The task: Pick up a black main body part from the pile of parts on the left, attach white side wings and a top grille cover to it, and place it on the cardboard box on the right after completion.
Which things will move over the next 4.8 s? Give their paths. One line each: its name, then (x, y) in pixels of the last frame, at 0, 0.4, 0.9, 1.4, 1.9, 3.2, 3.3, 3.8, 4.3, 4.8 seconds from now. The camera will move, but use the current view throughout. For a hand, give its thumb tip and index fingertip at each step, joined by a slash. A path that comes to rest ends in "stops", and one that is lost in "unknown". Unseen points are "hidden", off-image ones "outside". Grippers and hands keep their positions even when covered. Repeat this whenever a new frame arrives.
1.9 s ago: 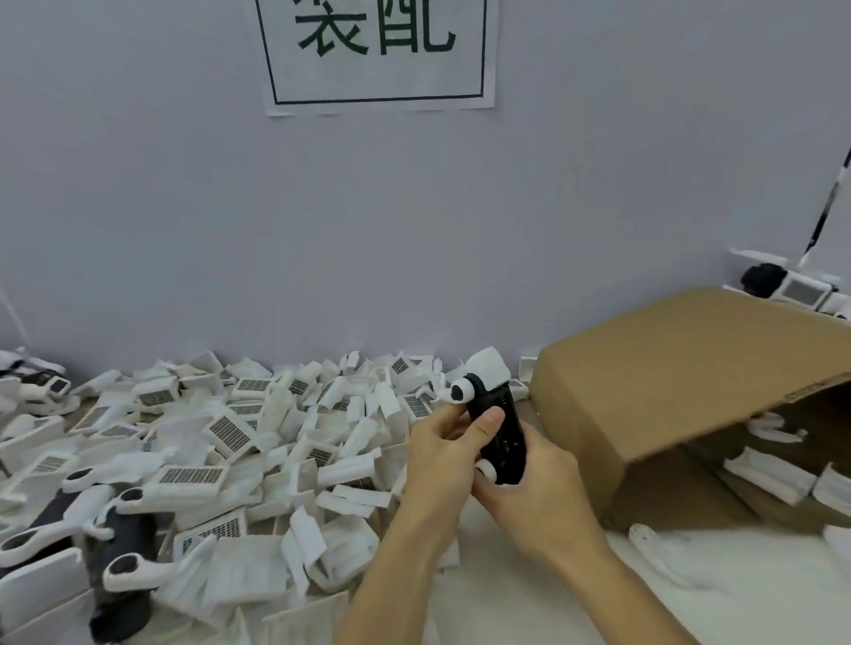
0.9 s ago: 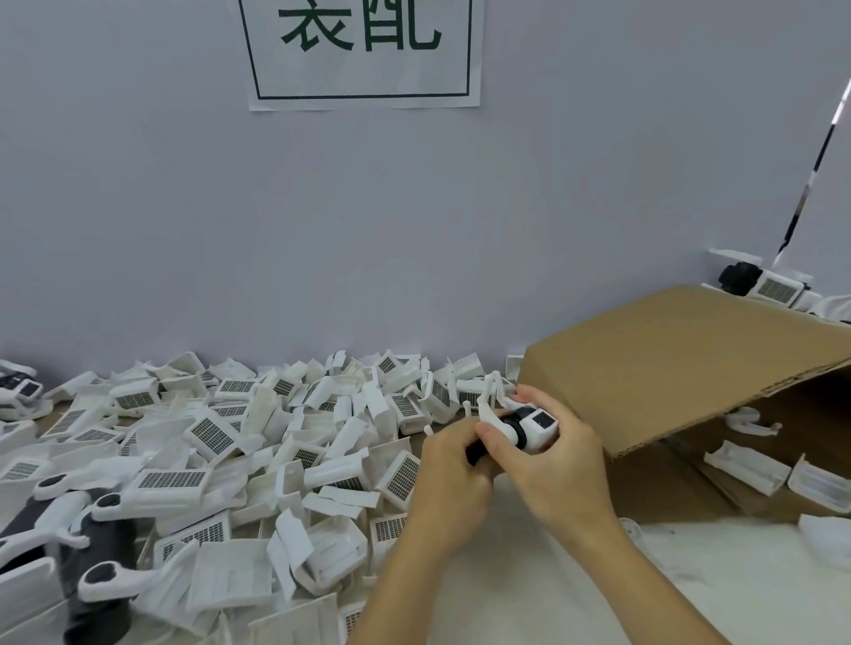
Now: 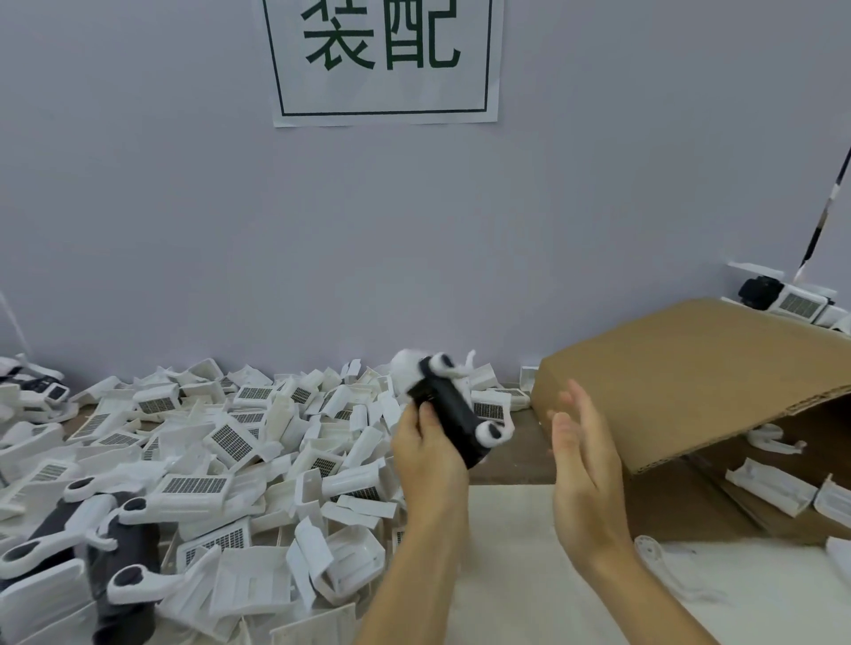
black toy body with white limbs: (448, 407) (447, 433) (473, 428) (479, 435) stops
left hand: (425, 406)/(448, 395) (442, 398)/(458, 408) (444, 412)/(475, 414) (447, 416)/(476, 417) (450, 416)/(478, 418) (452, 421)/(476, 424) (453, 422)/(478, 426) (451, 419)/(477, 422) stops
right hand: (556, 411)/(563, 377) (516, 462)/(490, 450) (483, 457)/(472, 454) (480, 476)/(471, 457) (482, 478)/(472, 451) (483, 481)/(474, 459) (484, 482)/(473, 457) (485, 489)/(472, 459) (481, 482)/(468, 459) (484, 490)/(469, 458)

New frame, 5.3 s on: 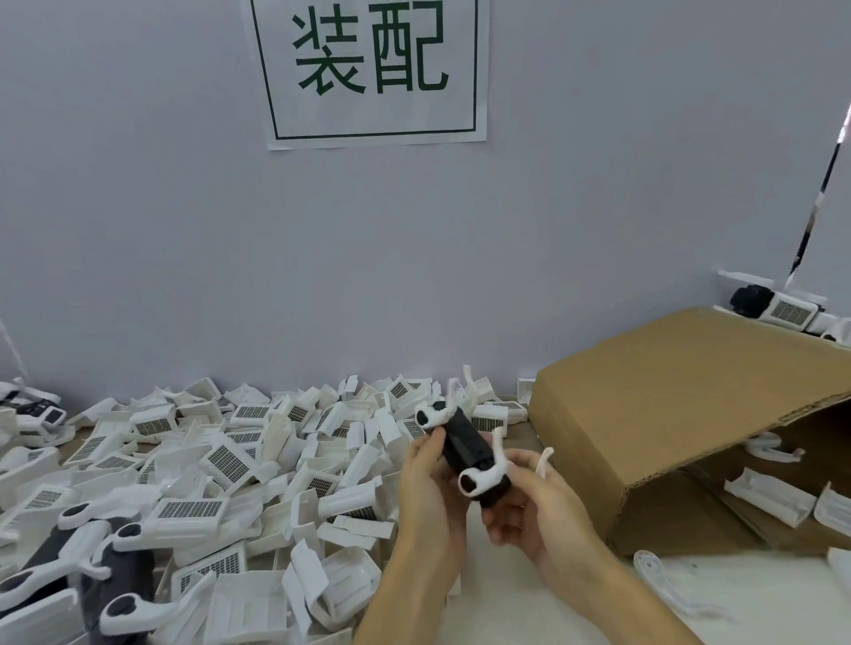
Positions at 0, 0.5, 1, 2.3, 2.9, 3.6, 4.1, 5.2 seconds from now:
black toy body with white limbs: (469, 452) (472, 441) (445, 446) (466, 445) (444, 449) (448, 448) (455, 447) (484, 454)
white grille cover: (489, 419) (489, 419) (489, 419) (489, 419) (482, 421) (491, 408) (509, 429) (496, 442)
left hand: (447, 433)/(471, 440) (454, 412)/(509, 435) (440, 413)/(459, 425) (444, 416)/(473, 428) (413, 423)/(450, 427) (420, 423)/(452, 424) (428, 418)/(459, 421) (448, 423)/(484, 423)
right hand: (499, 469)/(486, 466) (509, 449)/(471, 476) (501, 473)/(510, 432) (464, 493)/(479, 458) (497, 420)/(494, 420) (504, 398)/(508, 430) (526, 422)/(508, 422) (484, 420)/(505, 396)

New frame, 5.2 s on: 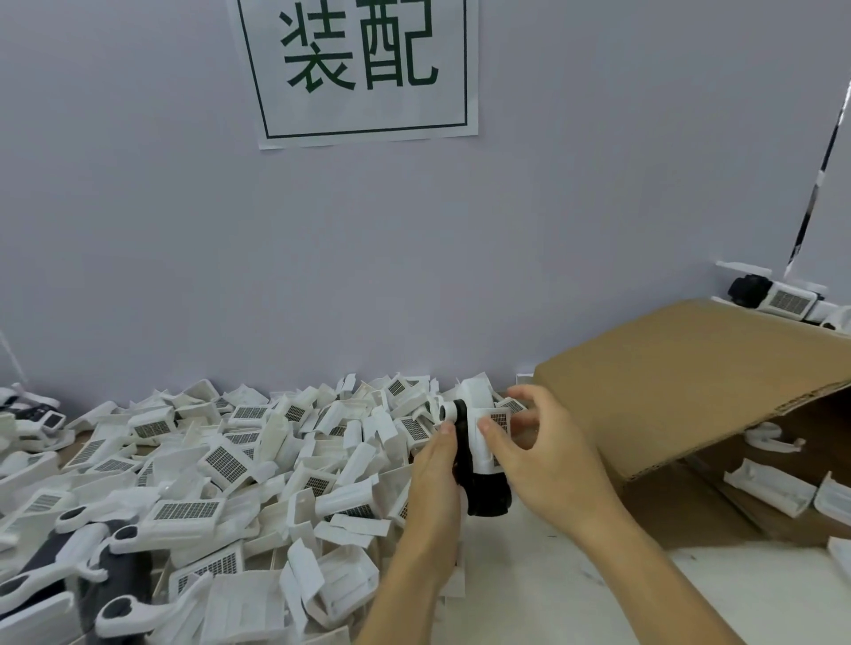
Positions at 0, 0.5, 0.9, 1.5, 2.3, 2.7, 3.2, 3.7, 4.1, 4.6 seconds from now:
black toy body with white limbs: (480, 450) (480, 450) (471, 452) (479, 457) (491, 469) (491, 465) (490, 462) (490, 452) (501, 446) (489, 438)
white grille cover: (491, 438) (480, 446) (471, 448) (477, 453) (490, 461) (491, 459) (489, 458) (489, 449) (500, 438) (486, 429)
left hand: (444, 419)/(480, 418) (450, 407)/(493, 421) (463, 412)/(483, 421) (458, 409)/(491, 420) (464, 419)/(504, 463) (478, 424)/(504, 443) (474, 417)/(506, 437) (482, 432)/(507, 440) (501, 449)/(511, 426) (483, 442)/(498, 429)
right hand: (479, 416)/(500, 392) (466, 425)/(478, 428) (472, 429)/(476, 436) (473, 412)/(450, 454) (488, 423)/(467, 464) (490, 420)/(466, 456) (488, 420)/(462, 456) (489, 425)/(470, 463) (504, 413)/(481, 437) (496, 436)/(479, 434)

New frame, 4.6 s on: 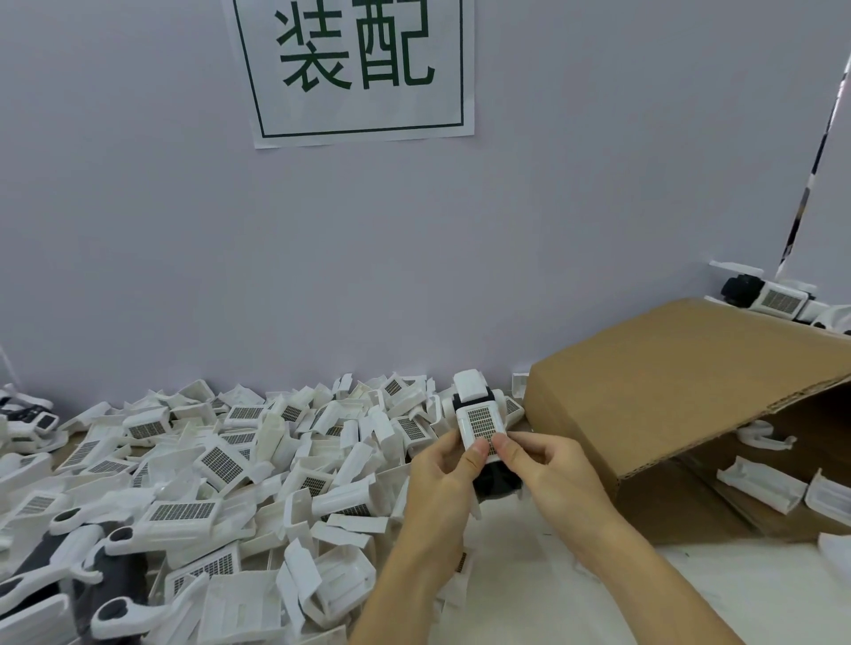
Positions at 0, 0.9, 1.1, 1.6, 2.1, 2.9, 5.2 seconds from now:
black toy body with white limbs: (485, 438) (502, 423) (487, 446) (489, 428) (489, 439) (544, 375) hidden
left hand: (480, 441)/(494, 428) (412, 413)/(422, 406) (430, 407)/(444, 390) (418, 410)/(435, 398) (434, 419)/(436, 408) (400, 386)/(418, 381) unknown
right hand: (492, 435)/(475, 433) (537, 414)/(501, 443) (516, 435)/(483, 466) (501, 442)/(497, 418) (507, 472)/(496, 414) (533, 396)/(525, 410) unknown

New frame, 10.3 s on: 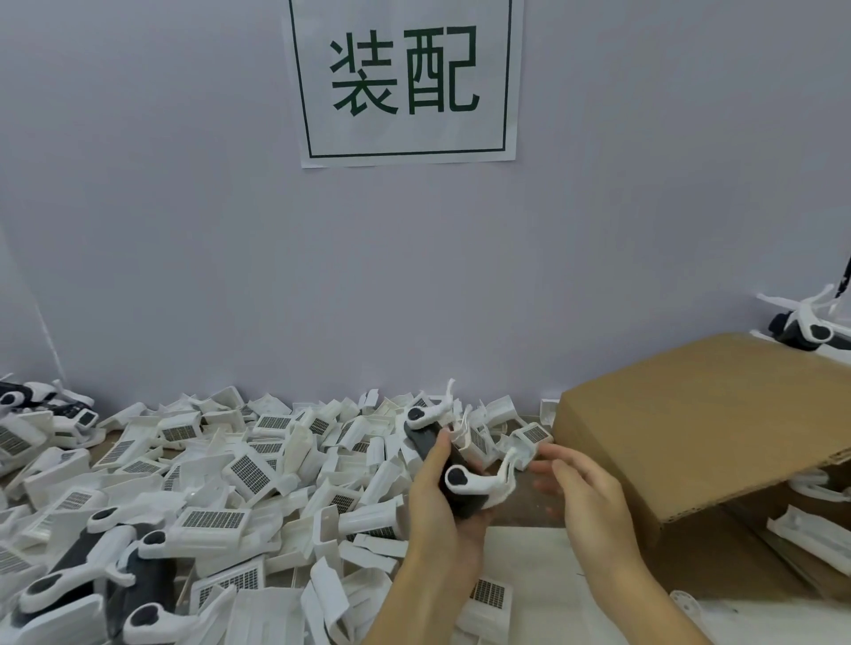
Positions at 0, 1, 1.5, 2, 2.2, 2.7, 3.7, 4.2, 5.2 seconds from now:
black toy body with white limbs: (448, 465) (477, 459) (477, 462) (478, 462) stops
left hand: (462, 434)/(481, 447) (461, 455)/(468, 434) (459, 458)/(467, 436) (462, 457)/(470, 436) (464, 455)/(471, 435) (467, 458)/(467, 435) (466, 457)/(467, 434) stops
right hand: (555, 465)/(533, 450) (488, 491)/(476, 480) (490, 507)/(471, 494) (489, 504)/(470, 489) (491, 496)/(477, 486) (485, 494)/(472, 487) (490, 511)/(474, 495) (492, 502)/(477, 497) (496, 500)/(478, 482)

